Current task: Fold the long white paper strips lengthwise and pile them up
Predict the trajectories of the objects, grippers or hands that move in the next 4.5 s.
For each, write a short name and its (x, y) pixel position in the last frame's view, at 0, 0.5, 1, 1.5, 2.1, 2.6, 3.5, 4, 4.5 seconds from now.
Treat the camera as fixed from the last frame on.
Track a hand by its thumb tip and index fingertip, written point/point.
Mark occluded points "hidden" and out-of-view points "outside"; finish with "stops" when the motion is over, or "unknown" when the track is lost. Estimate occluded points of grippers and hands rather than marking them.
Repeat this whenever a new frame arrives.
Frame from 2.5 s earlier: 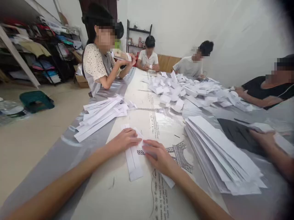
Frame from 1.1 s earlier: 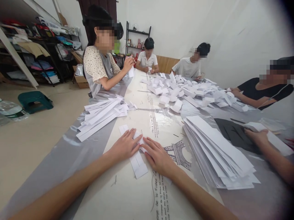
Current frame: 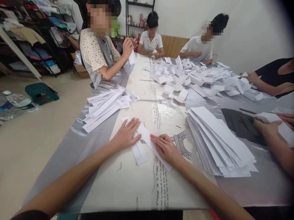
long white paper strip: (152, 143) (151, 142) (151, 140) (151, 141) (142, 139) (143, 137) (144, 148) (144, 146) (145, 145)
left hand: (141, 135)/(142, 122) (141, 134)/(142, 122) (141, 135)/(142, 121) (142, 136)/(141, 122) (135, 138)/(131, 123) (135, 141)/(138, 139) (136, 135)/(134, 133) (136, 132)/(133, 131) (137, 132)/(133, 124)
right hand: (157, 144)/(149, 140) (166, 154)/(158, 151) (169, 156)/(159, 150) (175, 165)/(167, 158) (146, 146)/(149, 145) (148, 143)/(147, 148) (153, 147)/(141, 142) (152, 148)/(145, 146) (151, 145)/(145, 146)

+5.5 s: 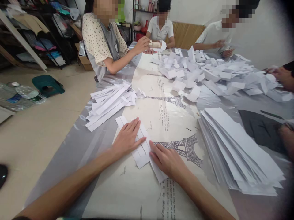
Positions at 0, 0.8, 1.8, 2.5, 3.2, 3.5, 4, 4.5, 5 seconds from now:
left hand: (146, 137)/(142, 122) (146, 137)/(141, 121) (147, 138)/(147, 131) (157, 152)/(147, 131) (158, 154)/(148, 130) (158, 154)/(147, 131) (158, 154)/(146, 131) stops
right hand: (153, 152)/(150, 142) (158, 150)/(152, 145) (159, 148)/(157, 141) (168, 160)/(164, 153) (170, 168)/(167, 160) (169, 168)/(171, 164) (168, 178)/(161, 166) (168, 185)/(162, 172) (164, 171)/(156, 165)

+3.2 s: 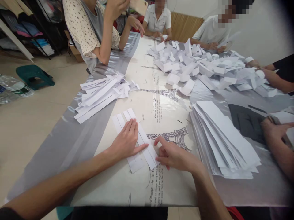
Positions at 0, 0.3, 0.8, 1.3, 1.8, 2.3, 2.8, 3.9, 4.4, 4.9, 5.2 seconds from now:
long white paper strip: (142, 137) (142, 138) (142, 137) (142, 138) (141, 138) (141, 137) (140, 135) (147, 116) (145, 118) (144, 120) (144, 122)
left hand: (149, 145)/(140, 123) (149, 146)/(139, 124) (149, 145)/(138, 123) (149, 145)/(138, 124) (148, 144)/(139, 123) (139, 127)/(134, 113) (134, 118)/(131, 107) (135, 124)/(143, 115) (139, 126)/(142, 120) (138, 125)/(140, 122) (136, 123)/(139, 122)
right hand: (159, 158)/(157, 150) (158, 158)/(160, 155) (157, 167)/(150, 156) (157, 174)/(150, 161) (153, 161)/(146, 156) (149, 161)/(145, 151) (149, 153)/(149, 161) (154, 125)/(151, 125) (150, 123)/(150, 121) (153, 127)/(152, 124) (153, 128)/(148, 124)

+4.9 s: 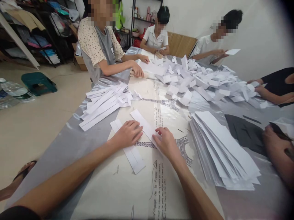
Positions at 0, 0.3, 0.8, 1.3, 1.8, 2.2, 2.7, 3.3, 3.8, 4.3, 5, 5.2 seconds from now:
long white paper strip: (147, 128) (147, 130) (145, 131) (144, 130) (143, 130) (144, 130) (144, 129) (146, 133) (147, 134) (149, 137) (146, 132) (145, 132)
left hand: (141, 133)/(143, 130) (140, 131)/(142, 130) (139, 130)/(140, 131) (139, 131)/(143, 126) (139, 131)/(144, 125) (139, 130)/(140, 117) (140, 122)/(137, 111) (148, 132)/(142, 116) (147, 132)/(142, 116) (147, 132)/(141, 117) (145, 130)/(140, 117) (145, 130)/(141, 117)
right hand: (155, 135)/(155, 133) (156, 136)/(151, 132) (144, 150)/(143, 133) (145, 149)/(142, 134) (145, 151)/(143, 133) (142, 155)/(144, 134) (142, 155)/(144, 133) (153, 148)/(146, 138) (160, 151)/(149, 140) (164, 172)/(158, 157) (150, 136)/(145, 129) (151, 137)/(145, 129)

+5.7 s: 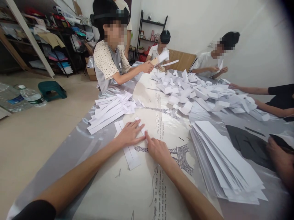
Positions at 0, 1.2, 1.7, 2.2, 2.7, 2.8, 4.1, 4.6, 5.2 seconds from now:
long white paper strip: (147, 137) (147, 139) (146, 143) (144, 146) stops
folded white paper strip with end tab: (128, 146) (128, 146) (130, 144) (133, 145) stops
left hand: (146, 137)/(145, 125) (139, 122)/(141, 114) (134, 141)/(135, 127) (141, 140)/(141, 130) (141, 138)/(140, 127) (141, 137)/(140, 127) (138, 132)/(143, 126) stops
right hand: (152, 144)/(146, 132) (151, 144)/(152, 147) (148, 143)/(148, 135) (146, 145)/(141, 138) (142, 147)/(140, 137) (142, 147)/(139, 137) (146, 145)/(137, 137) (146, 145)/(138, 137) (146, 151)/(139, 155)

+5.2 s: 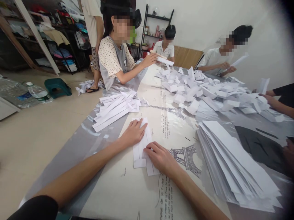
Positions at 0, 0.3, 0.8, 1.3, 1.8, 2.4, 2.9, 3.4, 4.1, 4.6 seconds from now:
long white paper strip: (149, 145) (149, 146) (149, 143) (149, 142) (149, 145) (160, 136) (151, 149) (148, 149) stops
left hand: (143, 130)/(147, 124) (144, 131)/(147, 124) (144, 130)/(147, 124) (144, 130)/(146, 122) (146, 130)/(147, 117) (141, 127)/(144, 115) (146, 132)/(146, 124) (144, 132)/(147, 126) (143, 132)/(150, 125) (144, 132)/(148, 124)
right hand: (152, 150)/(145, 154) (152, 181)/(147, 162) (155, 171)/(146, 169) (155, 172)/(147, 168) (154, 157)/(148, 148) (163, 143)/(160, 138) (148, 136)/(145, 135) (146, 138)/(141, 130) (151, 137)/(142, 131) (149, 152)/(142, 152)

